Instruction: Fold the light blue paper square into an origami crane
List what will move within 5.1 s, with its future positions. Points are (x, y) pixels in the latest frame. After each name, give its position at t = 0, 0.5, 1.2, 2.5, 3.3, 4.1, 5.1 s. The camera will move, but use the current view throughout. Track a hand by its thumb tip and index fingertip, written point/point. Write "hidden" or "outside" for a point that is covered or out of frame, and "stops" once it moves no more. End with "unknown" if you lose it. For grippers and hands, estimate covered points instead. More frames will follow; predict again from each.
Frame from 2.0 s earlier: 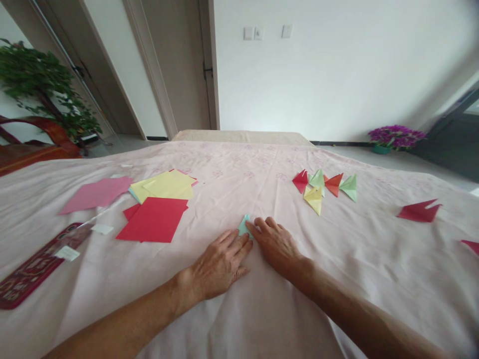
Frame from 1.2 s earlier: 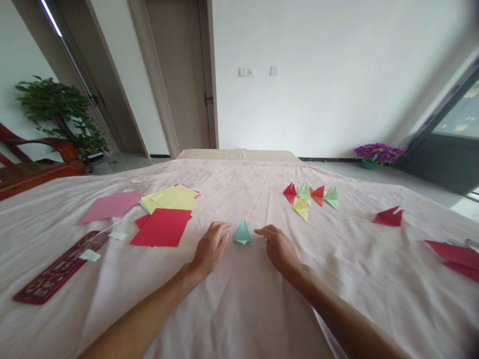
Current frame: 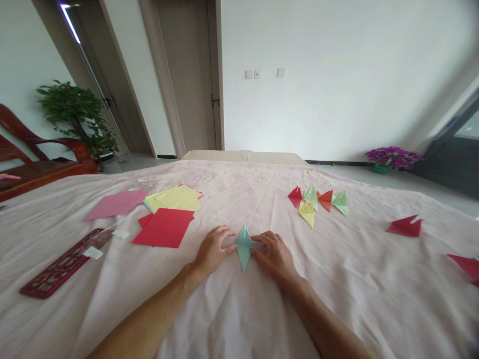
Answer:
light blue folded origami paper: (244, 246) (246, 248) (248, 251) (249, 252) (250, 253) (251, 258) (253, 260)
left hand: (238, 246)/(238, 234) (238, 244)/(240, 244) (239, 244)/(242, 246) (242, 245)/(245, 248) (245, 244)/(246, 247) (249, 245)/(249, 249) (253, 252)/(249, 251)
right hand: (254, 249)/(251, 240) (251, 245)/(250, 242) (251, 242)/(249, 243) (250, 244)/(250, 247) (250, 243)/(251, 248) (250, 238)/(253, 243) (255, 252)/(251, 240)

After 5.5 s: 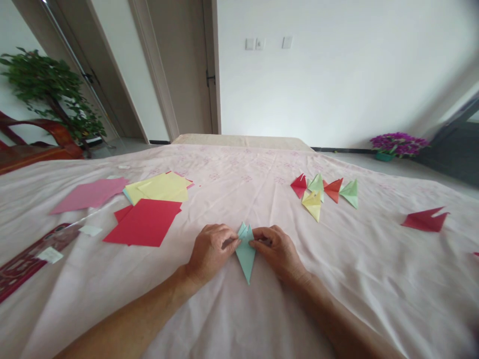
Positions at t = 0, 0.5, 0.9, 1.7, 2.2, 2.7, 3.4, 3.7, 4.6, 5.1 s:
light blue folded origami paper: (245, 251) (242, 254) (242, 252) (245, 237) (245, 234) (245, 237) (243, 237) (247, 236) (236, 233) (236, 234)
left hand: (239, 240)/(238, 241) (244, 233)/(244, 234) (242, 233)/(242, 227) (248, 257)/(250, 216) (242, 257)/(246, 212) (227, 257)/(225, 228) (222, 259)/(227, 237) (210, 236)/(228, 224) (237, 226)/(239, 223) (233, 236)/(231, 231)
right hand: (252, 243)/(248, 236) (248, 246)/(246, 245) (248, 242)/(246, 243) (251, 242)/(248, 233) (248, 248)/(249, 223) (255, 236)/(253, 224) (255, 240)/(252, 229) (254, 235)/(249, 234) (245, 241)/(240, 230) (242, 234)/(240, 228)

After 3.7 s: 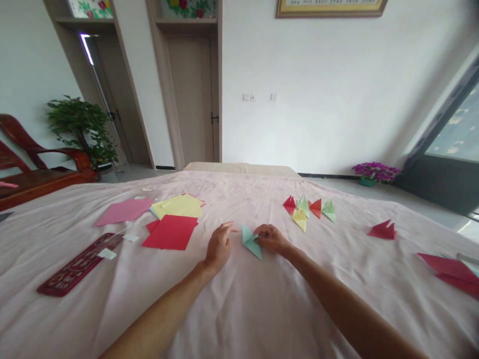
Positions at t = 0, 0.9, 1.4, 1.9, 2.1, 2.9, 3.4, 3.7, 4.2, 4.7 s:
light blue folded origami paper: (251, 241) (243, 239) stops
left hand: (225, 240)/(238, 230) (244, 233)/(245, 232) (240, 242)/(239, 238) (237, 239)/(235, 241) (237, 238)/(236, 241) (240, 233)/(241, 233) (241, 231)/(241, 233) (242, 231)/(241, 234) (239, 237)/(239, 233) (244, 248)/(242, 245)
right hand: (256, 240)/(253, 239) (250, 245)/(246, 237) (247, 240)/(245, 236) (247, 239)/(247, 240) (247, 238)/(247, 241) (248, 234)/(246, 237) (245, 237)/(242, 237) (246, 237)/(244, 240) (248, 233)/(244, 235) (251, 236)/(245, 233)

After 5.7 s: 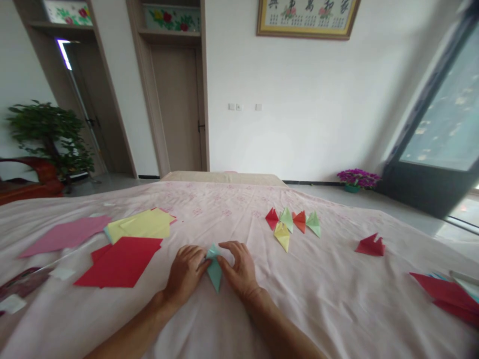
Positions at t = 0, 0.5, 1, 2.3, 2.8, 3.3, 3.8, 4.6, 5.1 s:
left hand: (210, 258)/(209, 259) (213, 259)/(209, 262) (209, 258)/(211, 261) (211, 257)/(212, 256) (212, 258)/(213, 256) (211, 257)/(214, 256) (214, 248)/(215, 251) stops
right hand: (221, 258)/(220, 248) (214, 256)/(215, 259) (217, 253)/(218, 255) (217, 252)/(219, 254) (216, 251)/(220, 254) (216, 250)/(217, 253) (217, 250)/(219, 253) (218, 252)/(217, 253) (217, 252)/(213, 251)

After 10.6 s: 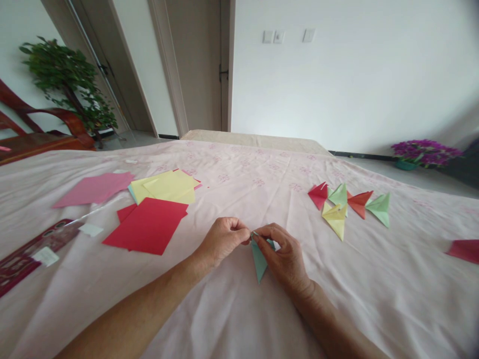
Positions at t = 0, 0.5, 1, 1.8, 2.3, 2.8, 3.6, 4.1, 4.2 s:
right hand: (256, 235)/(253, 239) (257, 235)/(256, 239) (260, 231)/(260, 236) (259, 231)/(259, 236) (260, 230)/(261, 236) (261, 230)/(261, 236) (259, 232)/(260, 238) (266, 230)/(262, 228) (266, 231)/(262, 227)

